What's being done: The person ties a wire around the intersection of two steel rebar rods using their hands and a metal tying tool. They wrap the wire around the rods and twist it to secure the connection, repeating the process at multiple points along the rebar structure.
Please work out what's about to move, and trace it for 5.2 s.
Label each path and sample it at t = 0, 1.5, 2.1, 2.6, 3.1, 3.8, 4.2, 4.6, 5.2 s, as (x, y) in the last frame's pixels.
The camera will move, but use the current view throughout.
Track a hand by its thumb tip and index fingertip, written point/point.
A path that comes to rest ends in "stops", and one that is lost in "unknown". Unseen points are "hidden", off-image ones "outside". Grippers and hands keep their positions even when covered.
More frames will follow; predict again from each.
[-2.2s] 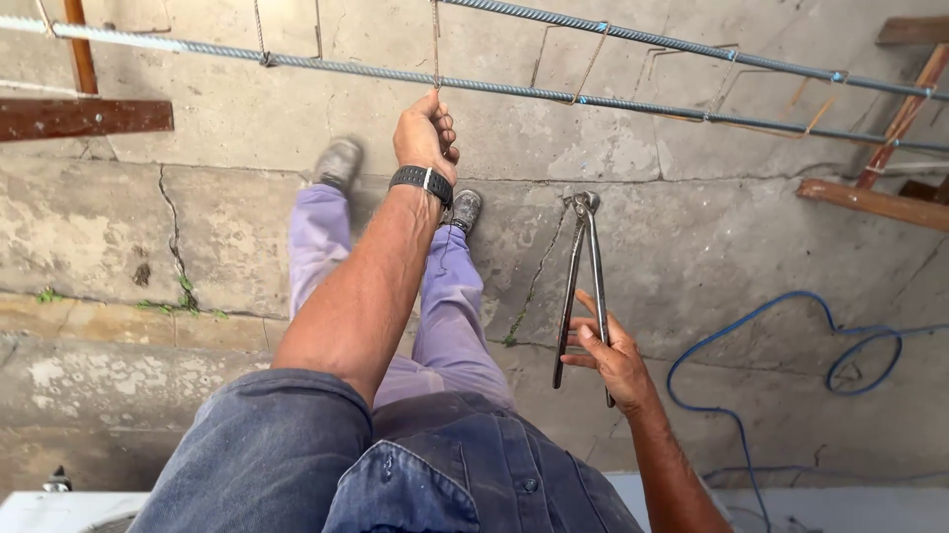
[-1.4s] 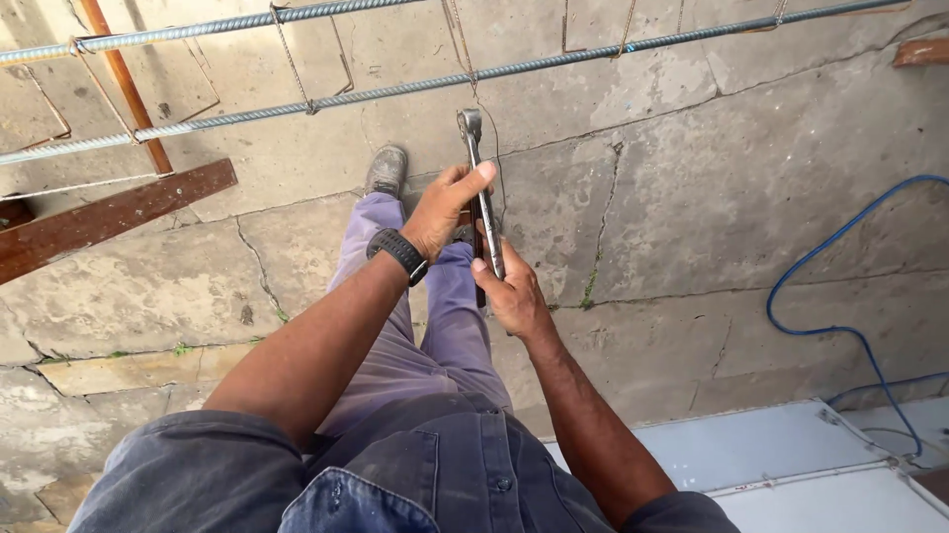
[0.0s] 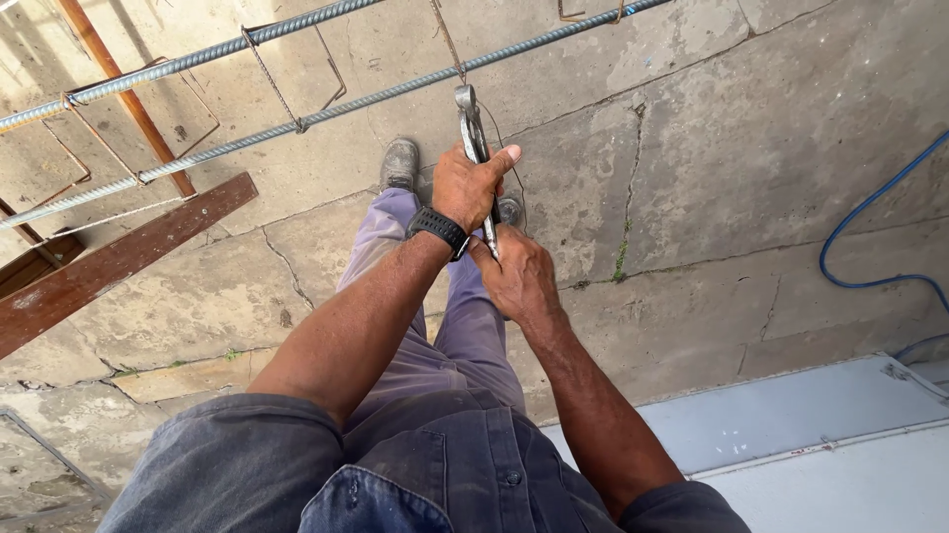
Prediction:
metal tying pincers: (477, 166) (485, 187) (472, 171) (479, 179) (473, 183) (468, 179) (468, 169) (480, 171) (585, 274)
long thin tie wire: (515, 175) hidden (517, 316) (483, 356) (491, 346) (485, 319) (492, 368) (482, 332) hidden
left hand: (518, 150)/(498, 173) (526, 164)/(504, 174) (510, 167)/(491, 196) (512, 171)/(496, 198) (483, 151)/(480, 186) (507, 167)/(484, 184) (513, 168)/(486, 172) (518, 137)/(498, 169) (598, 231)/(592, 256)
right hand: (469, 241)/(493, 256) (474, 278)/(475, 258) (452, 265)/(467, 255) (450, 273)/(463, 287) (462, 274)/(459, 267) (445, 261)/(457, 261) (446, 256)/(459, 267) (479, 260)/(499, 259) (601, 298)/(558, 285)

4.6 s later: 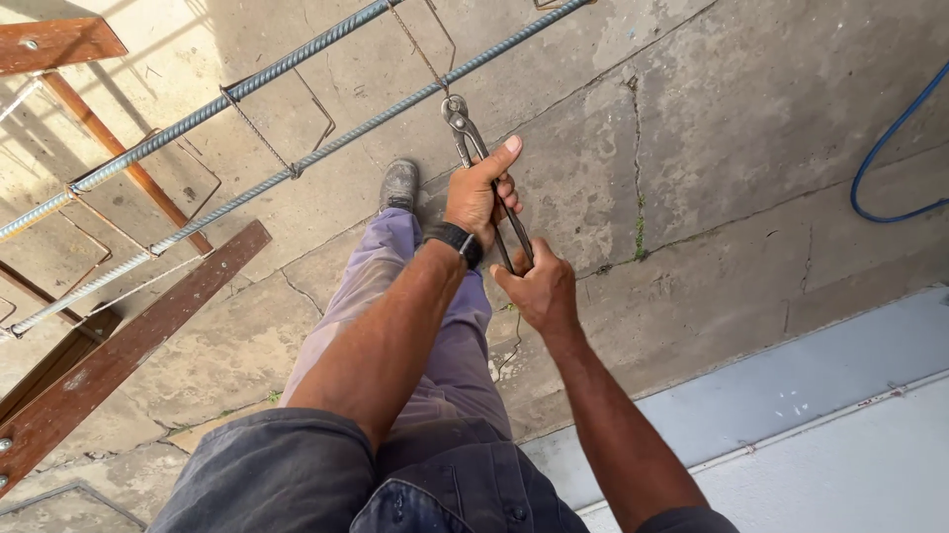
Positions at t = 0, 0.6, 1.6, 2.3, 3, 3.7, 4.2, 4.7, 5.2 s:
metal tying pincers: (485, 181) (608, 264) (834, 61) outside outside stops
long thin tie wire: (515, 341) hidden (469, 71) (489, 168) (612, 98) (428, 174) (374, 203) (378, 153) (406, 48)
left hand: (517, 139)/(503, 175) (616, 221)/(613, 246) (467, 120)/(532, 181) (492, 155)/(532, 172) (609, 98)/(620, 124) (434, 195)/(459, 191) (378, 224)/(416, 233) (384, 167)/(403, 147) (404, 36)/(428, 30)
right hand: (499, 269)/(519, 264) (631, 287)/(583, 280) (771, 105)/(767, 135) outside (610, 28)/(587, 70) outside outside/(411, 16) (390, 2)/(409, 8) outside/(410, 20)

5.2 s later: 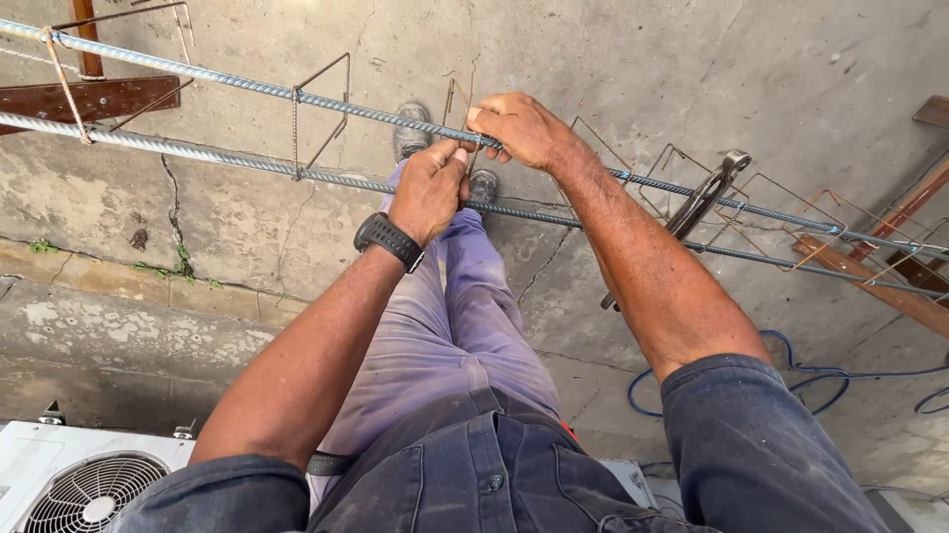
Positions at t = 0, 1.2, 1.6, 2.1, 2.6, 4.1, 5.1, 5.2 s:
long thin tie wire: (457, 160) (483, 128) (485, 143) (479, 145) (469, 160) (484, 153) outside outside
left hand: (462, 155)/(481, 160) (481, 141)/(468, 166) (483, 141)/(466, 168) (482, 140)/(473, 160) (476, 147)/(483, 156) (487, 146)/(483, 162) (515, 6)/(500, 7) outside
right hand: (471, 116)/(474, 140) (504, 80)/(495, 99) (490, 151)/(494, 125) (492, 136)/(516, 136) (497, 129)/(481, 136) (487, 145)/(498, 103) (475, 148)/(489, 147) (478, 148)/(489, 148)

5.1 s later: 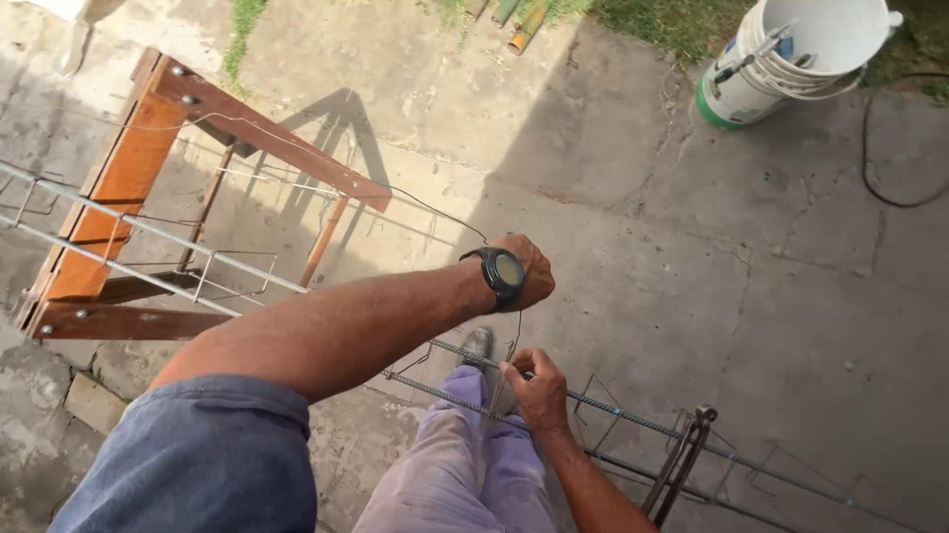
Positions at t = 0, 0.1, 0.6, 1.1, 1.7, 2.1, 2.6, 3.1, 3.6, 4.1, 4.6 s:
metal tying pincers: (678, 471) (678, 471) (678, 471) hidden hidden hidden (672, 473) (674, 483) (742, 435) (652, 367) (636, 332)
long thin tie wire: (445, 216) (488, 165) (580, 176) (580, 237) (589, 249) (621, 226) (556, 297) (520, 313) (532, 310) stops
left hand: (526, 289)/(519, 290) (541, 258)/(539, 260) (599, 309)/(613, 286) (587, 281)/(593, 259) (522, 355)/(513, 365) (517, 354)/(516, 366) (527, 355)/(524, 353) (519, 361)/(518, 364) (525, 337)/(520, 354) (519, 336)/(529, 344) (521, 340)/(523, 349)
right hand: (505, 365)/(514, 367) (508, 367)/(515, 368) (527, 367)/(531, 376) (520, 358)/(529, 356) (523, 353)/(544, 347) (526, 343)/(546, 350) (664, 370)/(668, 371) (656, 474)/(687, 479) (688, 463)/(683, 488) (648, 377)/(625, 340) (620, 313)/(580, 312)

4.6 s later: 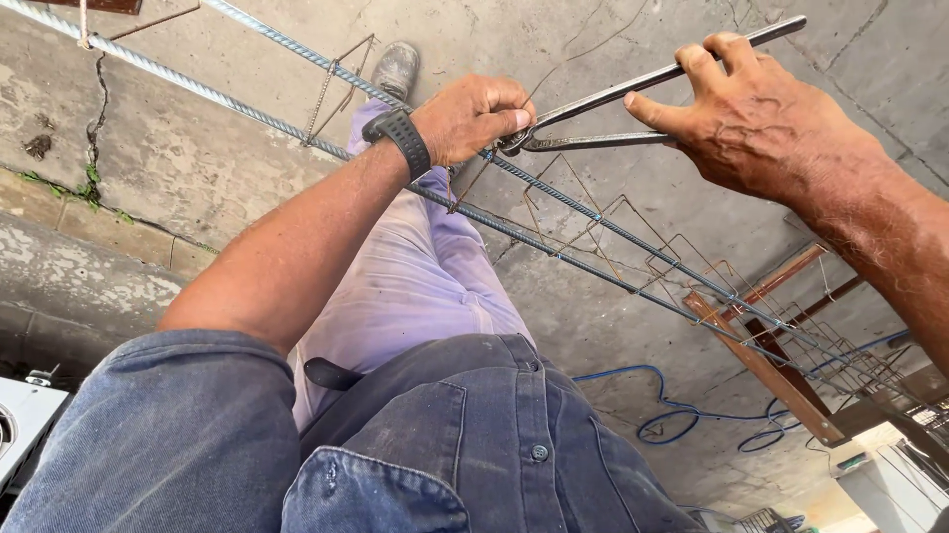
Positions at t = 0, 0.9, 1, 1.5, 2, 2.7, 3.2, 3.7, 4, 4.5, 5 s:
metal tying pincers: (638, 113) (619, 138) (611, 161) (605, 181) (618, 120) (613, 108) (611, 120) (584, 141) (627, 123) (635, 118) (615, 106)
long thin tie wire: (560, 62) (595, 117) hidden hidden hidden hidden hidden hidden hidden hidden hidden
left hand: (526, 118)/(523, 132) (586, 173)/(565, 134) (574, 180)/(567, 154) (601, 191)/(596, 163) (605, 161)/(605, 146) (650, 127)/(602, 133) (646, 181)/(619, 163) (681, 174)/(648, 144) (658, 179)/(630, 150) (640, 146)/(636, 130) (647, 141)/(642, 106)
right hand: (693, 117)/(637, 102) (654, 164)/(697, 145) (644, 195)/(676, 186) (638, 219)/(659, 217) (700, 111)/(693, 95) (661, 124)/(671, 127) (707, 100)/(702, 111) (666, 175)/(689, 174) (669, 134)/(678, 140) (697, 137)/(697, 143) (668, 93)/(683, 120)

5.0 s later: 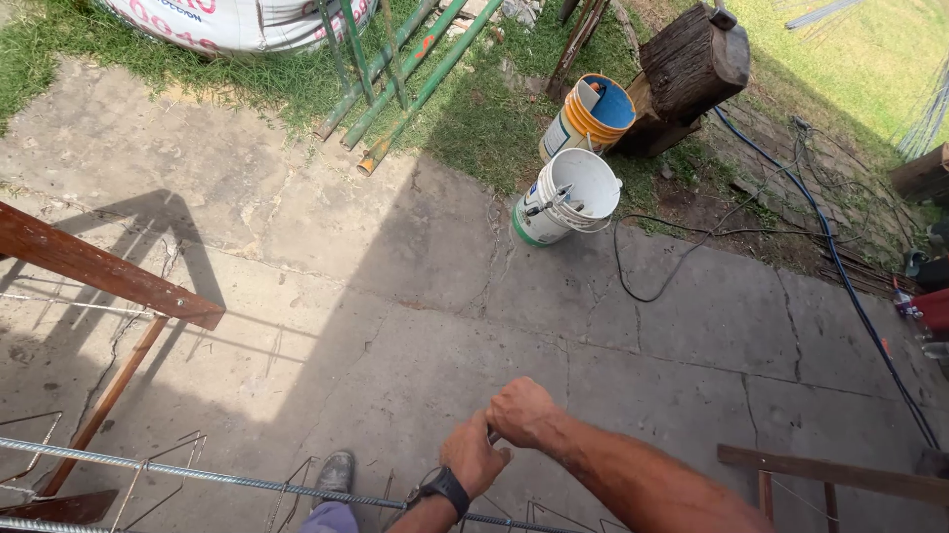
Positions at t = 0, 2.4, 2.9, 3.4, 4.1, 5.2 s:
metal tying pincers: (486, 438) outside outside outside outside outside
right hand: (505, 419)/(519, 431) outside outside outside outside outside

